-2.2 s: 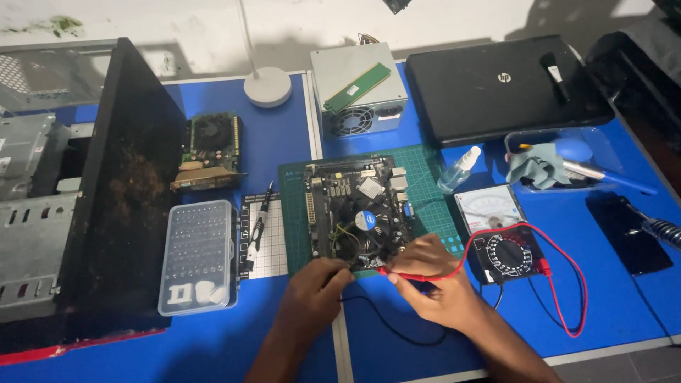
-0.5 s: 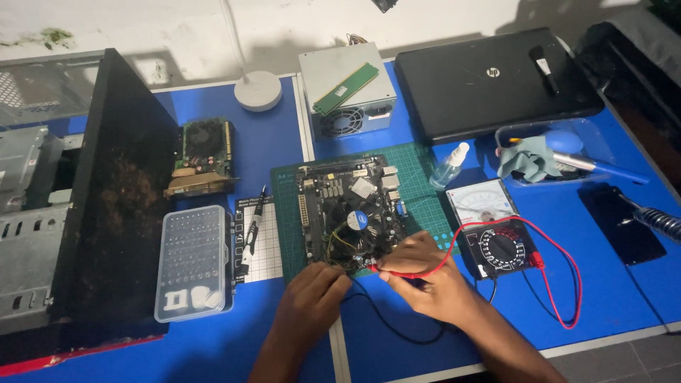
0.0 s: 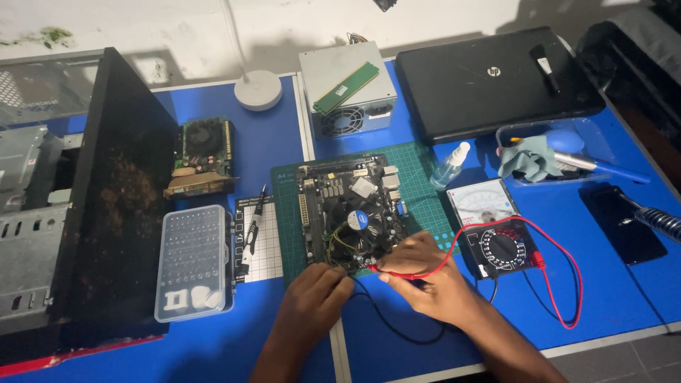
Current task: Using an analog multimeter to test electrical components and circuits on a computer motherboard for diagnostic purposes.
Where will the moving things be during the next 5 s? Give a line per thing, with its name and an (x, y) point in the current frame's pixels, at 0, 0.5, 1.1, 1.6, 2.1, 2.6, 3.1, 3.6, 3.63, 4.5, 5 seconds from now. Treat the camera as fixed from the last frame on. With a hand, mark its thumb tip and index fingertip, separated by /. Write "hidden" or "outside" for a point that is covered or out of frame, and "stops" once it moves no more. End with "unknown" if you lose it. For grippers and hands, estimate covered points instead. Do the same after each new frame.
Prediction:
red multimeter probe: (394, 272) (393, 273) (393, 273) (393, 273) (392, 273) (389, 279) (376, 286) stops
black multimeter probe: (347, 277) (348, 276) (347, 276) (347, 276) (336, 281) (336, 281) (336, 281) (334, 283) (334, 283) (336, 297) (331, 304)
left hand: (347, 278)/(349, 285) (344, 276)/(348, 284) (345, 277)/(349, 284) (345, 277)/(349, 284) (328, 280)/(336, 285) (324, 286)/(325, 285) (328, 287)/(338, 286) (335, 288)/(339, 286) (335, 289)/(339, 286) (347, 294)/(339, 301) (346, 290)/(338, 292)
right hand: (378, 272)/(382, 277) (379, 272)/(383, 277) (378, 272)/(382, 277) (380, 275)/(380, 275) (379, 270)/(382, 277) (375, 281)/(380, 282) (366, 288)/(368, 282) stops

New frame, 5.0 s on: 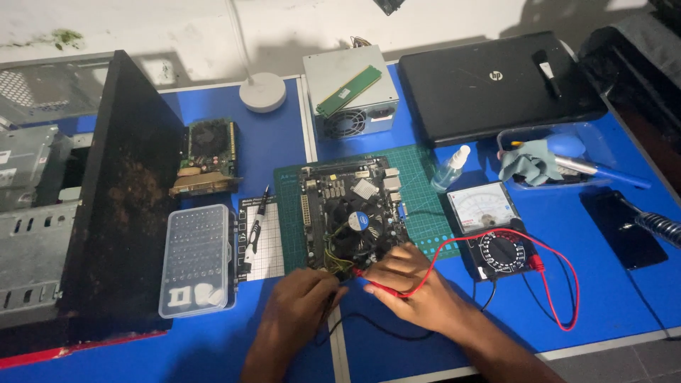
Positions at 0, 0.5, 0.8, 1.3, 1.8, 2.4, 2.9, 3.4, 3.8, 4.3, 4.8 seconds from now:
red multimeter probe: (376, 284) (375, 284) (375, 283) (374, 282) (391, 279) (403, 269) (403, 257) (414, 219) (401, 237) (420, 231) (427, 220)
black multimeter probe: (330, 302) (329, 299) (329, 300) (330, 298) (305, 292) (266, 296) (276, 235) (282, 234) (276, 221) (275, 225) (282, 217)
left hand: (345, 289)/(337, 291) (346, 286)/(337, 288) (345, 284)/(338, 286) (346, 285)/(337, 283) (323, 284)/(316, 286) (301, 301)/(289, 296) (304, 235)/(296, 232) (311, 217)/(306, 221) (306, 200)/(303, 206) (302, 210)/(297, 212) (307, 202)/(300, 207)
right hand: (363, 286)/(367, 283) (364, 286)/(362, 277) (364, 284)/(360, 275) (363, 282)/(363, 278) (378, 280)/(378, 276) (388, 269)/(388, 278) (384, 257)/(388, 257) (406, 213)/(395, 220) (389, 235)/(384, 230) (402, 239)/(405, 228) (411, 231)/(414, 216)

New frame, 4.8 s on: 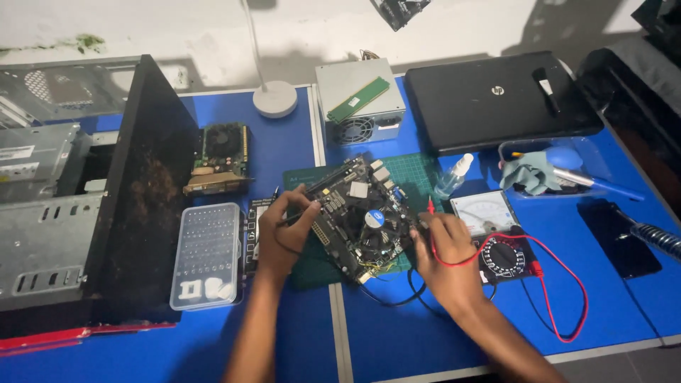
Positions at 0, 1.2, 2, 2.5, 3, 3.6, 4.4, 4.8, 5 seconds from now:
motherboard with CPU fan: (359, 215) (354, 197) (354, 190) stops
red multimeter probe: (432, 223) (411, 172) (422, 183) (455, 222) (413, 225) (405, 233) stops
black multimeter probe: (295, 215) (295, 223) (317, 226) (324, 230) (337, 228) (350, 235) stops
left hand: (319, 202)/(312, 206) (317, 202)/(314, 211) (344, 211)/(335, 215) (354, 220)/(340, 219) (363, 225)/(346, 217) (366, 236)/(363, 230) (364, 233)/(361, 225) (363, 233)/(361, 224) (363, 228)/(364, 219)
right hand: (416, 233)/(420, 219) (391, 182)/(391, 164) (415, 175)/(407, 164) (449, 218)/(438, 204) (396, 226)/(396, 220) (393, 230)/(395, 232) stops

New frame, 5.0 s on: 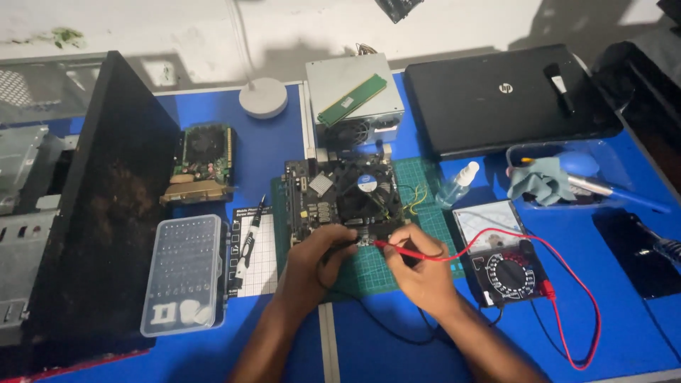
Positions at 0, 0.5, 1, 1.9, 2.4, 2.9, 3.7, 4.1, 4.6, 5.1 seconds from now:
red multimeter probe: (400, 250) (399, 253) (398, 251) (396, 250) (395, 251) (396, 250) (396, 250) (408, 250) (415, 243) (415, 243)
black multimeter probe: (337, 248) (335, 243) (338, 245) (343, 252) (342, 253) (344, 252) (343, 252) (342, 252) (343, 253) (357, 264)
left hand: (354, 244)/(355, 234) (350, 238)/(352, 231) (354, 242)/(351, 233) (358, 247)/(352, 248) (356, 247)/(354, 248) (356, 247)/(354, 249) (357, 247)/(353, 249) (357, 248)/(351, 249) (354, 247)/(354, 250) (366, 255)/(372, 254)
right hand: (387, 246)/(390, 245) (389, 251)/(392, 249) (388, 248)/(391, 248) (386, 250)/(387, 246) (384, 249)/(387, 248) (386, 249)/(387, 247) (387, 249)/(387, 250) (401, 249)/(401, 247) (404, 244)/(403, 245) (406, 244)/(405, 243)

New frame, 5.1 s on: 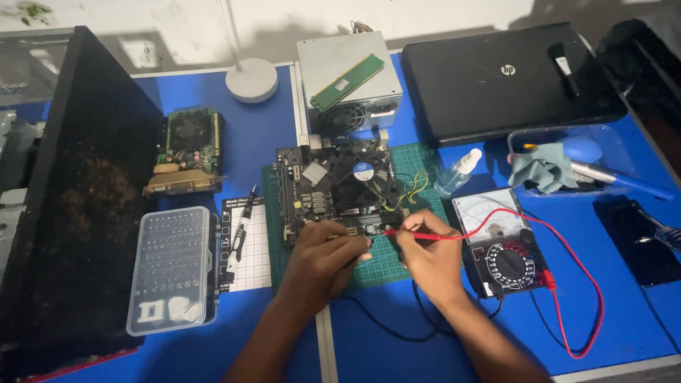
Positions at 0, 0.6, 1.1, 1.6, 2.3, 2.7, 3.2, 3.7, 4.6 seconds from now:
red multimeter probe: (413, 235) (413, 235) (413, 234) (408, 237) (407, 237) (407, 237) (397, 237) (394, 242) (390, 244)
black multimeter probe: (353, 259) (354, 256) (356, 254) (335, 241) (343, 246) (344, 247) (330, 238) (326, 238) (339, 250)
left hand: (362, 250)/(368, 249) (364, 247)/(365, 252) (366, 247)/(363, 252) (349, 234)/(345, 234) (352, 240)/(356, 240) (352, 242)/(356, 240) (346, 231)/(346, 229) (348, 236)/(344, 233) (350, 242)/(356, 244)
right hand: (403, 236)/(402, 235) (405, 234)/(402, 233) (403, 235)/(401, 234) (397, 237)/(398, 235) (396, 235)/(396, 235) (398, 237)/(398, 235) (386, 236)/(387, 234) (381, 241)/(382, 239) (379, 241)/(378, 241)

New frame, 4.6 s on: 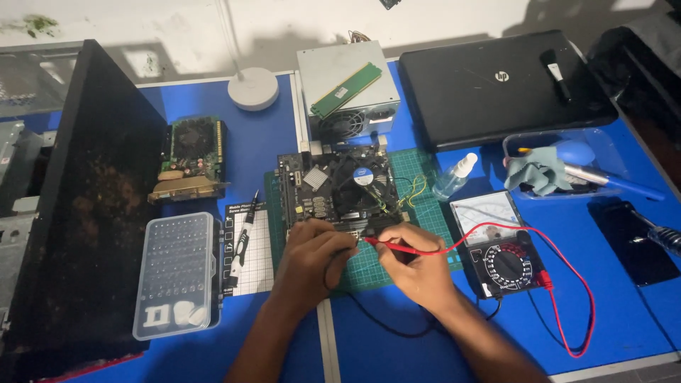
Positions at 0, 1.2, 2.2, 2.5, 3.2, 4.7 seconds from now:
red multimeter probe: (390, 246) (391, 247) (393, 244) (394, 245) (403, 236) (423, 225)
black multimeter probe: (340, 252) (345, 252) (336, 250) (301, 243) (306, 251) (349, 261)
left hand: (351, 244)/(357, 246) (355, 247)/(359, 249) (350, 245)/(352, 244) (318, 230)/(318, 228) (332, 239)/(328, 234) (371, 261)/(367, 252)
right hand: (380, 243)/(379, 243) (381, 244)/(378, 243) (381, 243)/(382, 241) (382, 242)/(383, 240) (394, 229)/(386, 226) (414, 218)/(404, 211)

